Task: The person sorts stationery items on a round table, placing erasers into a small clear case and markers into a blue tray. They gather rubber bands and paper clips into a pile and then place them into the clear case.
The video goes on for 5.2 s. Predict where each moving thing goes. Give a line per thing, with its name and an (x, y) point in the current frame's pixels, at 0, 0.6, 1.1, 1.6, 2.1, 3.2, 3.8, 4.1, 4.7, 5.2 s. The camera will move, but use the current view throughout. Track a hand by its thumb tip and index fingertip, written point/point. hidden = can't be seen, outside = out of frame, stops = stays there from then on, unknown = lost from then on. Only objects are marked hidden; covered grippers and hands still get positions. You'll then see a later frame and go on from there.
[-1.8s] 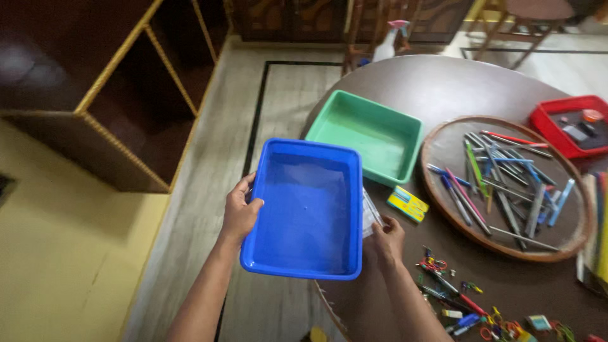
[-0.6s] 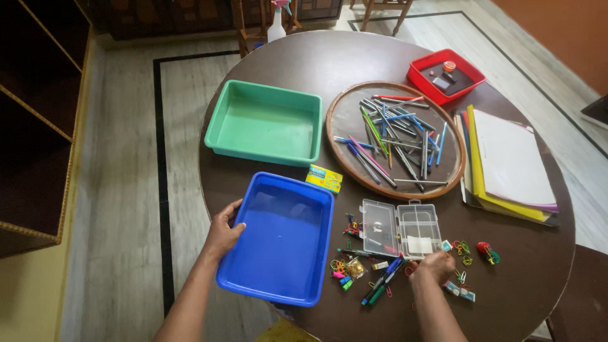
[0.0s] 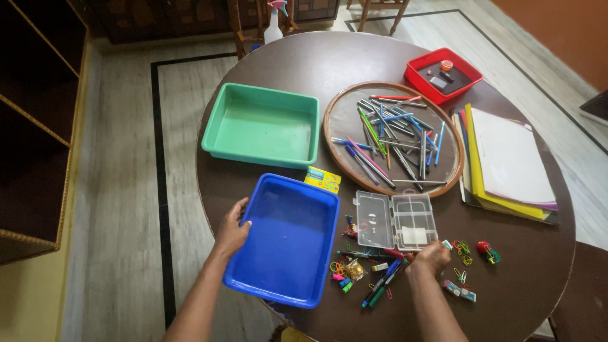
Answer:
clear compartment case: (395, 220) (386, 210) (392, 202) (398, 188) (407, 184) (435, 190) stops
red holder with colored paper clips: (487, 251) (487, 251) (487, 251) (487, 251) (487, 251) (487, 251) (487, 251) (487, 251) (487, 244) (469, 243)
left hand: (251, 221)/(247, 198) (265, 210)/(258, 189) (321, 202)/(318, 181) (369, 216)/(369, 199) (397, 219)/(395, 200) (499, 224)/(493, 205) (554, 221)/(548, 204) (542, 214)/(537, 199) (491, 254)/(482, 239) (477, 251)/(468, 243)
right hand: (436, 243)/(430, 239) (424, 233)/(422, 230) (428, 220)/(429, 219) (430, 203)/(431, 200) (434, 200)/(440, 190) (515, 216)/(507, 209) (569, 212)/(558, 207) (557, 206)/(546, 201) (510, 252)/(496, 239) (483, 246)/(472, 236)

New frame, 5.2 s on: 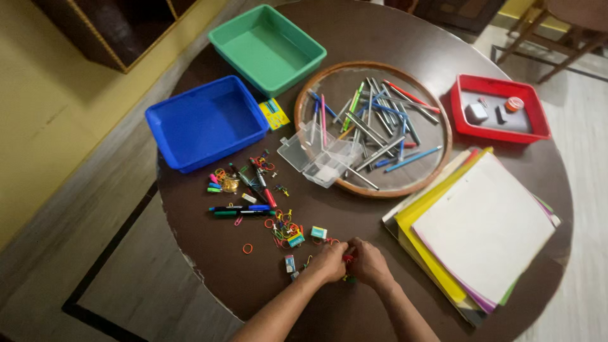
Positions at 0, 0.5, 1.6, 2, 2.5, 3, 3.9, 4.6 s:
left hand: (343, 263)/(344, 253) (339, 255)/(340, 247) (318, 261)/(300, 241) (307, 267)/(301, 246) (307, 274)/(300, 253) (304, 275)/(300, 253) stops
right hand: (348, 261)/(349, 247) (342, 254)/(345, 245) (327, 244)/(317, 224) (326, 246)/(309, 232) (325, 247)/(310, 233) (328, 245)/(314, 231) (332, 250)/(314, 233) (334, 253)/(313, 234)

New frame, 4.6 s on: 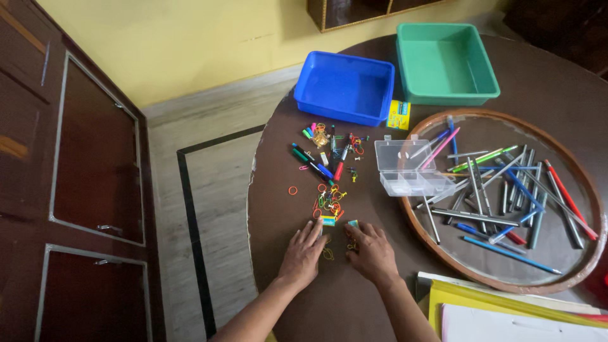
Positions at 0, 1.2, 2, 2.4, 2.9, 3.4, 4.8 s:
teal and white eraser: (352, 224) (352, 224) (362, 223) (365, 215) (363, 213) (362, 211) (356, 215)
teal and yellow eraser: (328, 220) (328, 220) (336, 224) (335, 221) (334, 219) (336, 208) (341, 213)
left hand: (312, 253)/(326, 235) (320, 253)/(327, 238) (326, 241)/(337, 233) (331, 246)/(332, 235) (329, 239)/(335, 235) (334, 229)/(335, 212) (345, 219)/(343, 211)
right hand: (350, 255)/(347, 225) (346, 244)/(347, 222) (365, 241)/(356, 224) (360, 228)/(357, 216) (354, 219)/(357, 214) (351, 221)/(362, 207) (379, 198)/(401, 177)

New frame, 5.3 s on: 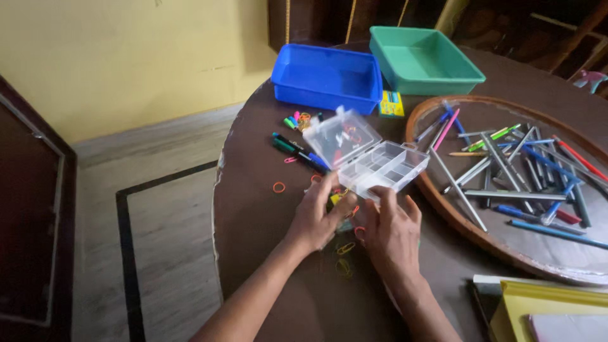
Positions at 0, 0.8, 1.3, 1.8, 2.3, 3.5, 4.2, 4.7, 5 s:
clear compartment case: (363, 155) (327, 149) (319, 145) (327, 151) (342, 155) (365, 171) (368, 175) (370, 168) (375, 169)
left hand: (352, 199)/(339, 171) (288, 166)/(289, 156) (277, 170)/(281, 159) (283, 172)/(286, 162) (306, 175)/(304, 166) (326, 184)/(322, 170) (334, 185)/(325, 168) (343, 192)/(332, 167) (353, 211)/(343, 183)
right hand: (368, 204)/(373, 192) (336, 225)/(343, 190) (345, 220)/(348, 211) (340, 223)/(352, 215) (361, 212)/(371, 205) (359, 226)/(371, 217) (360, 227)/(377, 212) (373, 217)/(384, 207) (381, 216)/(393, 200)

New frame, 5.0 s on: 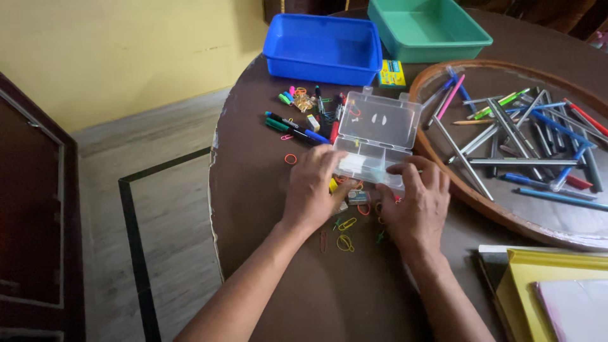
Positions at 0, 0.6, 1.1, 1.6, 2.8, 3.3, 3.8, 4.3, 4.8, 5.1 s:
teal and yellow eraser: (333, 184) (339, 182) (346, 173) (360, 181) (359, 171) (375, 179) (361, 156) (339, 135) (334, 130) (331, 111)
gray sleeved eraser: (358, 198) (359, 198) (363, 182) (374, 195) hidden hidden hidden hidden (353, 126) (350, 112)
left hand: (352, 183)/(342, 155) (345, 176)/(340, 152) (351, 173)/(344, 161) (357, 175)/(360, 165) (353, 172)/(353, 162) (365, 189)/(365, 175) (357, 161)/(355, 140) (332, 136)/(338, 122) (347, 136)/(339, 126) (334, 112)/(340, 105)
right hand: (381, 187)/(393, 169) (362, 204)/(360, 190) (362, 193)/(362, 173) (357, 198)/(363, 166) (353, 183)/(355, 158) (370, 193)/(370, 168) (366, 166)/(360, 142) (352, 149)/(348, 125) (356, 122)/(361, 124) (340, 111)/(349, 107)

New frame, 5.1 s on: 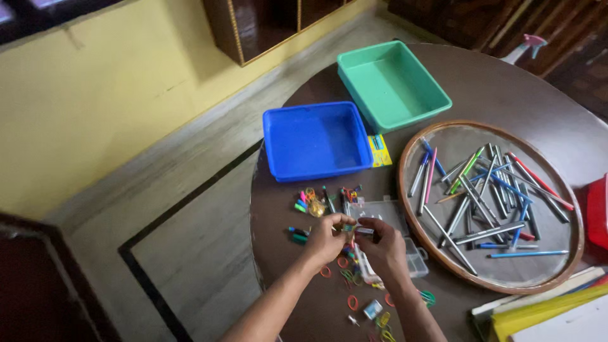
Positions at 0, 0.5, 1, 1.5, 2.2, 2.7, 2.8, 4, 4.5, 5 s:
teal and yellow eraser: (348, 228) (332, 188) (339, 172) (349, 161) (349, 158) (353, 154) (353, 155) (357, 165) stops
gray sleeved eraser: (365, 231) (346, 193) (352, 172) hidden hidden (358, 161) (358, 162) (359, 174) stops
blue and white sleeved eraser: (372, 309) (372, 309) (372, 309) (372, 309) (372, 309) (372, 309) (372, 309) (368, 323) (371, 323) (374, 327)
left hand: (352, 233)/(354, 223) (336, 190)/(340, 186) (340, 172)/(345, 166) (347, 162)/(351, 158) (343, 162)/(360, 155) (355, 159)/(362, 153) (360, 164)/(365, 161) (355, 318)/(386, 309) (363, 322)/(385, 306) outside/(315, 333)
right hand: (359, 237)/(363, 224) (337, 192)/(345, 184) (351, 169)/(356, 162) (356, 159)/(360, 156) (353, 175)/(357, 173) (362, 160)/(366, 161) (363, 163)/(368, 166) (355, 329)/(376, 311) (362, 328)/(380, 314) (365, 324)/(388, 323)

